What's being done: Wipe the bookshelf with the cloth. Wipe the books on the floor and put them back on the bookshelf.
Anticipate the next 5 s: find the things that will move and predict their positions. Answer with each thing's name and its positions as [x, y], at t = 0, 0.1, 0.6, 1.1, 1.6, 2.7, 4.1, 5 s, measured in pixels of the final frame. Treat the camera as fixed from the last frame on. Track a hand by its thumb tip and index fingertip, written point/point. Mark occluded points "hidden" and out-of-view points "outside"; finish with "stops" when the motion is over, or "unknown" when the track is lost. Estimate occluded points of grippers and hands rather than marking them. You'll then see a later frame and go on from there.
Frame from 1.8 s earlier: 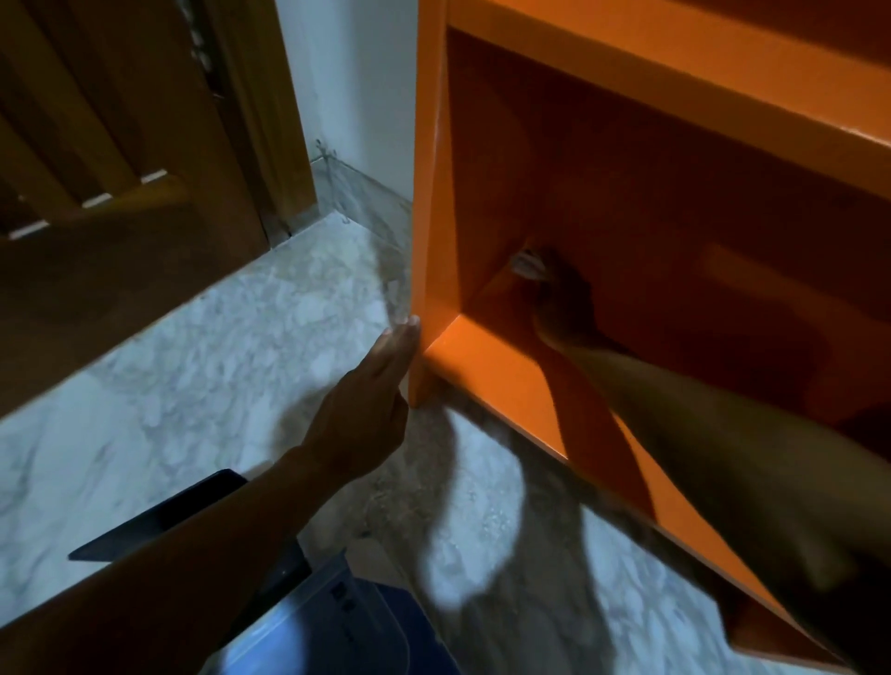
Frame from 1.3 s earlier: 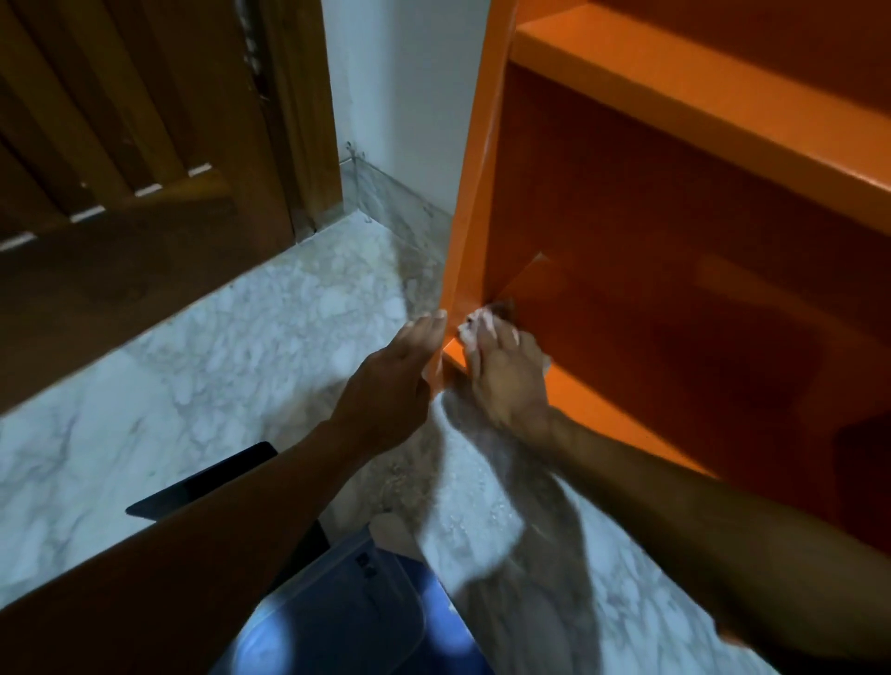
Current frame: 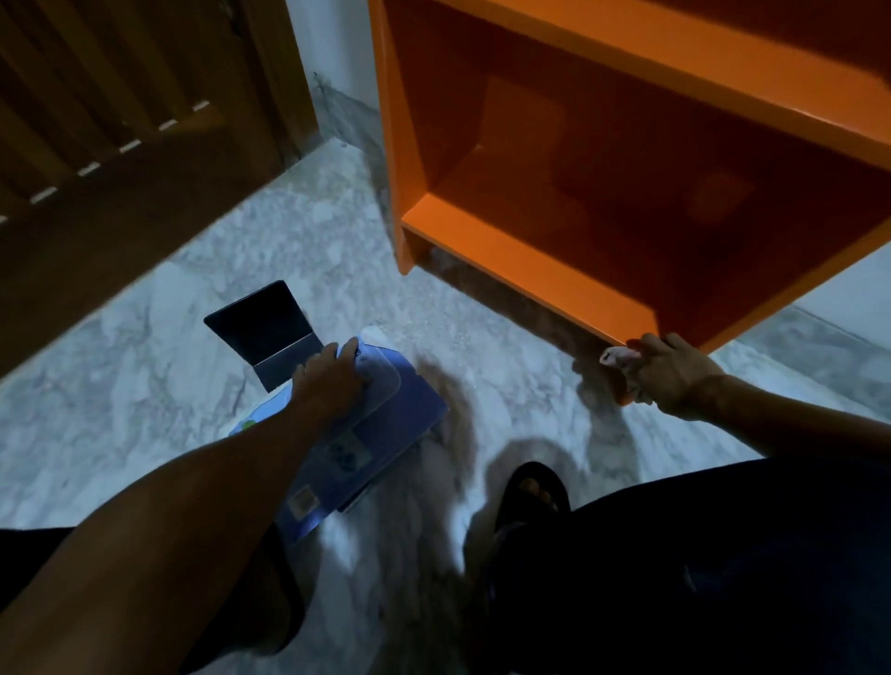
white cloth with red stripes: [622, 365] [629, 367] [553, 372] [470, 309] [489, 74] [329, 167] [406, 281] [368, 273]
blue Chinese math textbook: [338, 434] [338, 434] [346, 430] [344, 424] [322, 258] [281, 240] [283, 201] [289, 212]
left hand: [361, 376]/[350, 343] [361, 375]/[350, 341] [348, 368]/[329, 377] [346, 349]/[344, 346] [222, 69]/[245, 88] [99, 67]/[153, 90] [51, 67]/[107, 61] [183, 139]/[174, 84]
right hand: [645, 389]/[625, 372] [651, 400]/[628, 374] [582, 358]/[555, 363] [492, 304]/[463, 289] [496, 37]/[466, 52] [379, 123]/[312, 75] [343, 207]/[315, 216] [341, 238]/[333, 226]

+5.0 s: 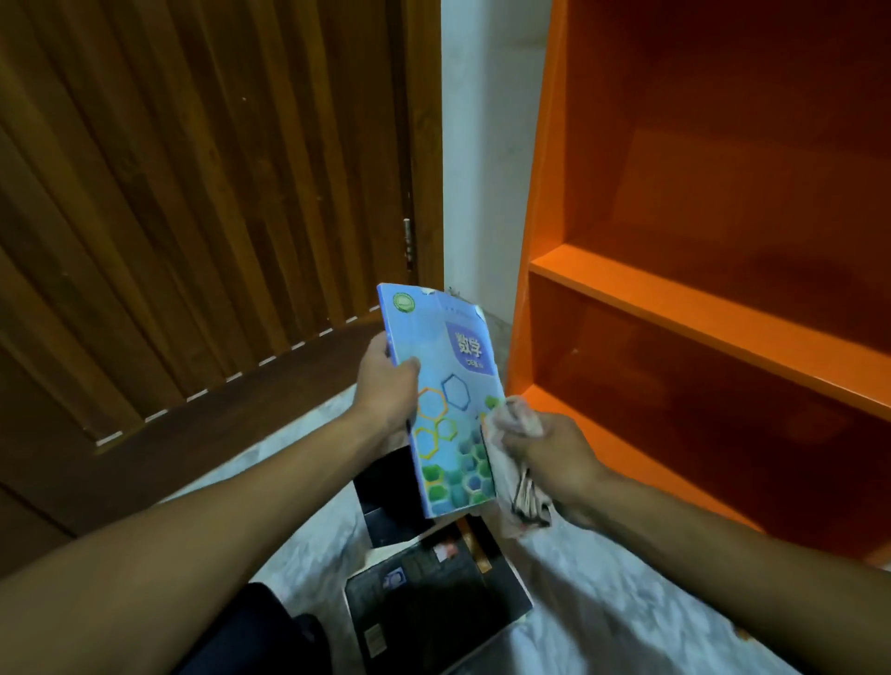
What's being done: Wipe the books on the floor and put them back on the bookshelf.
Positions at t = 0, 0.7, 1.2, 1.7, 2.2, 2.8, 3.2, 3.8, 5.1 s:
white cloth with red stripes: [515, 465] [525, 336] [473, 490] [540, 333] [438, 439] [535, 501] [551, 427] [657, 248] [605, 355]
blue Chinese math textbook: [444, 401] [475, 421] [399, 394] [470, 436] [428, 383] [418, 374] [466, 357] [552, 202] [608, 190]
left hand: [415, 366]/[422, 340] [456, 358]/[472, 333] [366, 353]/[380, 339] [449, 366]/[470, 351] [381, 349]/[401, 339] [364, 318]/[385, 303] [403, 300]/[415, 273] [512, 219]/[517, 200] [497, 276]/[506, 272]
right hand: [499, 436]/[494, 427] [513, 341]/[500, 319] [480, 486]/[450, 462] [548, 295]/[515, 323] [434, 479]/[405, 430] [500, 418]/[498, 449] [527, 362]/[526, 342] [657, 159]/[691, 136] [618, 294]/[584, 315]

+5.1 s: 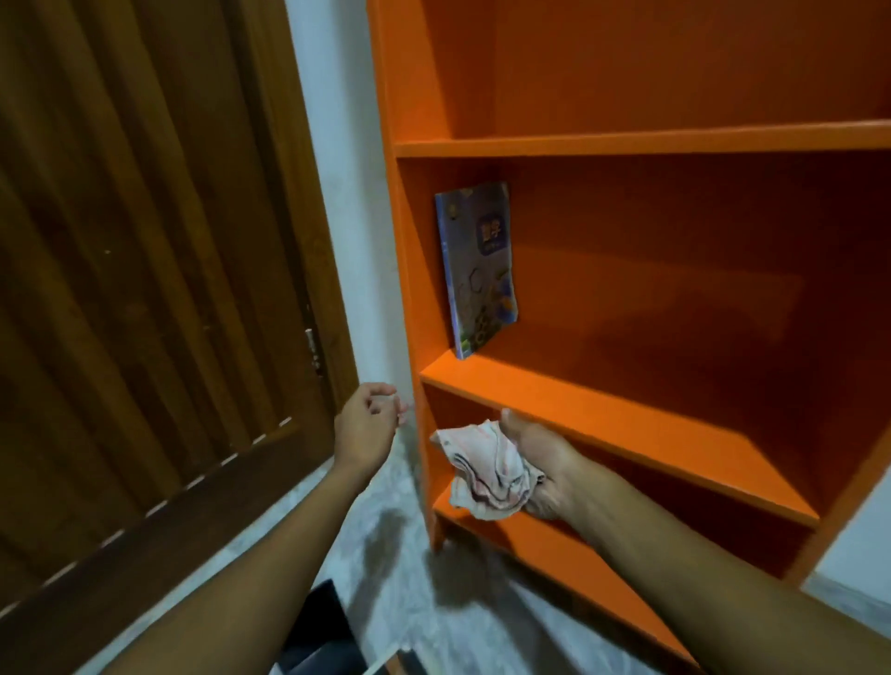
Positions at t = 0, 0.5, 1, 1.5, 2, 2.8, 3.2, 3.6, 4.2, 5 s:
white cloth with red stripes: [487, 469] [435, 604] [436, 601] [466, 566] [467, 538] [478, 529] [511, 415] [403, 505] [452, 519] [338, 597]
black Cyber Law book: outside outside outside outside [306, 634] [286, 645] [297, 663] [295, 640] outside [264, 610]
left hand: [384, 397]/[393, 391] [341, 674]/[338, 660] outside [362, 660]/[352, 666] [316, 522]/[318, 526] [327, 496]/[333, 473] [331, 494]/[344, 472] [322, 483]/[337, 461] [292, 505]/[313, 502] [275, 501]/[294, 487]
right hand: [489, 409]/[464, 431] [441, 588]/[439, 587] [445, 578]/[451, 588] [472, 555]/[474, 540] [460, 519]/[446, 515] [455, 485]/[430, 495] [526, 390]/[520, 392] [430, 551]/[393, 513] [467, 489]/[449, 484] [377, 658]/[324, 630]

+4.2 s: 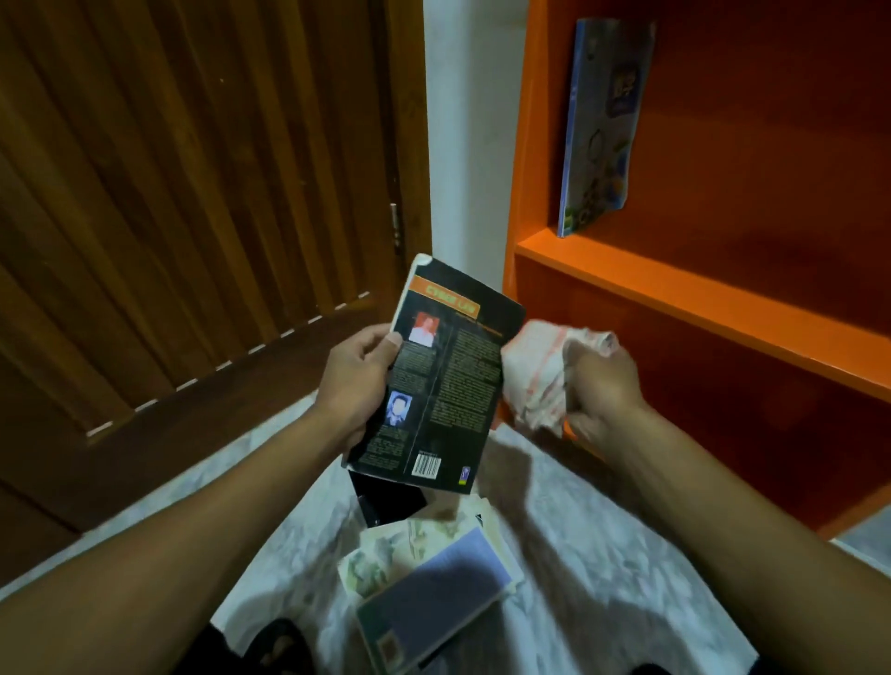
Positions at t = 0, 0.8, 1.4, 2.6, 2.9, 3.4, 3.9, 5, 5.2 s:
white cloth with red stripes: [546, 373] [437, 416] [494, 456] [447, 419] [513, 363] [540, 301] [453, 436] [428, 419] [433, 430]
black Cyber Law book: [437, 376] [433, 344] [441, 337] [445, 340] [447, 342] [497, 368] [402, 314] [435, 346] [402, 333]
left hand: [398, 334]/[417, 334] [380, 331]/[397, 323] [371, 314]/[395, 307] [399, 323]/[401, 297] [390, 310]/[393, 281] [462, 331]/[466, 289] [353, 292]/[361, 267] [380, 333]/[392, 313] [341, 322]/[350, 301]
right hand: [564, 349]/[549, 339] [469, 468]/[424, 439] [518, 374]/[483, 381] [493, 441]/[427, 398] [520, 370]/[521, 310] [544, 356]/[537, 274] [486, 456]/[448, 401] [470, 440]/[424, 387] [465, 438]/[420, 396]

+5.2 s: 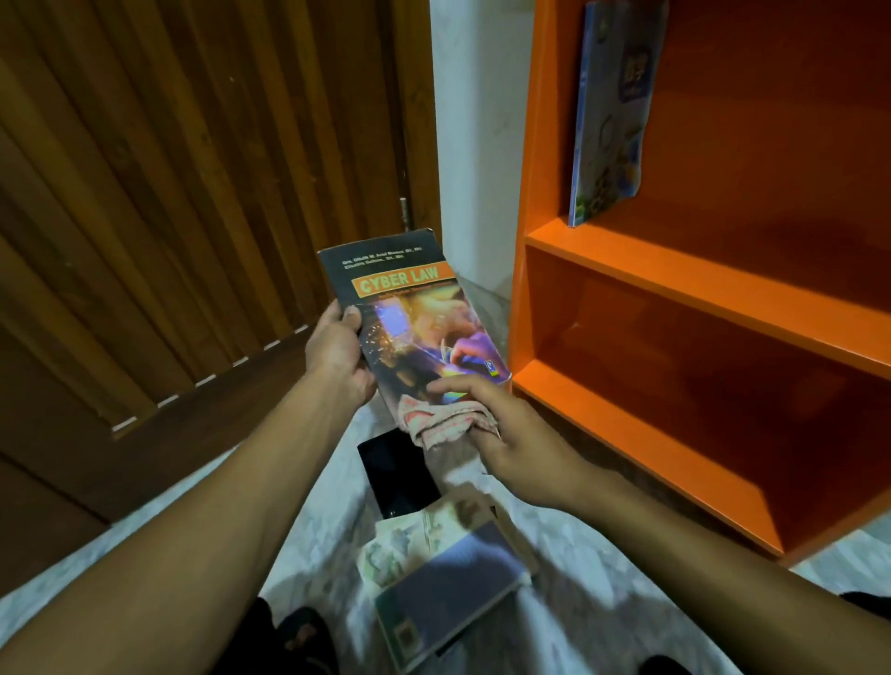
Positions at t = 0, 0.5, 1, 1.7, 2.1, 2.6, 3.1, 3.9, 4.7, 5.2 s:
white cloth with red stripes: [445, 422] [543, 422] [584, 350] [723, 205] [736, 218] [720, 239] [655, 278] [538, 440] [547, 417] [596, 326]
black Cyber Law book: [414, 327] [462, 324] [536, 257] [695, 87] [653, 105] [639, 107] [625, 121] stops
lavender and white garden pond book: [443, 573] [443, 573] [443, 573] [443, 573] [443, 573] [443, 573] [443, 573] [443, 573] [451, 528] [463, 384]
left hand: [354, 317]/[362, 296] [399, 296]/[404, 269] [457, 281]/[467, 263] [620, 137]/[619, 134] [586, 167]/[592, 165] [588, 174]/[587, 144] [554, 233]/[558, 215] [439, 545]/[417, 500] [445, 474]/[441, 467] [408, 316]/[414, 312]
right hand: [478, 429]/[432, 389] [513, 362]/[530, 339] [575, 296]/[569, 286] [742, 142]/[762, 146] [755, 162]/[750, 179] [729, 192]/[732, 188] [657, 255]/[657, 234] [537, 420]/[547, 416] [553, 409]/[541, 403] [614, 317]/[610, 301]

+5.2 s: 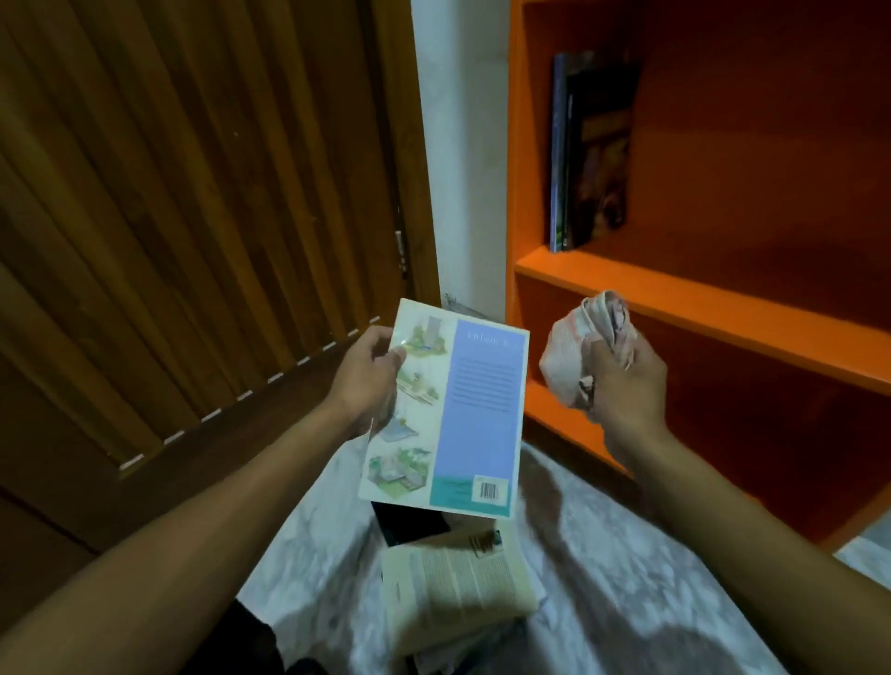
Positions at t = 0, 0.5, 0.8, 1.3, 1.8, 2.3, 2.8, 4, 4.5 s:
white cloth with red stripes: [582, 348] [478, 385] [479, 490] [490, 293] [438, 487] [548, 437] [531, 406] [520, 311] [481, 496]
lavender and white garden pond book: [448, 408] [455, 376] [435, 378] [489, 405] [430, 349] [437, 369] [451, 392] [490, 386] [442, 370]
left hand: [404, 345]/[410, 341] [401, 327]/[409, 321] [388, 323]/[396, 320] [446, 332]/[455, 328] [382, 315]/[390, 304] [379, 329]/[387, 319] [481, 340]/[421, 300] [429, 330]/[431, 298] [390, 324]/[388, 296]
right hand: [598, 339]/[593, 324] [501, 417]/[463, 385] [496, 489]/[468, 476] [515, 322]/[490, 277] [463, 491]/[434, 485] [545, 395]/[519, 404] [513, 410]/[510, 387] [541, 336]/[506, 288] [514, 485]/[479, 487]

